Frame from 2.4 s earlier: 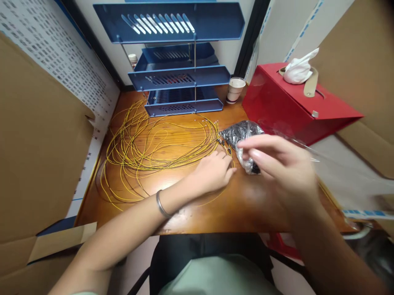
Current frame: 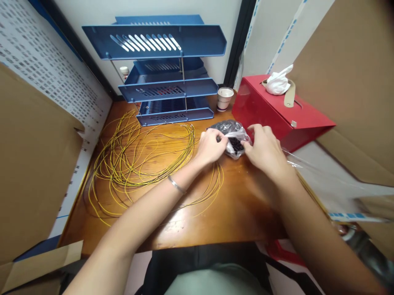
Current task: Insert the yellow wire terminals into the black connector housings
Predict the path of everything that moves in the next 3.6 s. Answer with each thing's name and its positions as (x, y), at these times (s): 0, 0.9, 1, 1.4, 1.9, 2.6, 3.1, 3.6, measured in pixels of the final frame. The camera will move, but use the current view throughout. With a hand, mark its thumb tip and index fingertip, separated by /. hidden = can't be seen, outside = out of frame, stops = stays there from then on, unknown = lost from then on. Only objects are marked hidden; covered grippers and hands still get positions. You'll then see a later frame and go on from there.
left hand: (225, 138)/(225, 143) (232, 148)/(240, 139) (230, 151)/(235, 147) (226, 155)/(229, 147) (184, 164)/(174, 158) (178, 152)/(175, 154) (180, 156)/(177, 157) (189, 161)/(182, 160)
right hand: (244, 139)/(245, 131) (242, 150)/(237, 146) (243, 149)/(238, 147) (245, 150)/(238, 143) (205, 181)/(206, 175) unknown

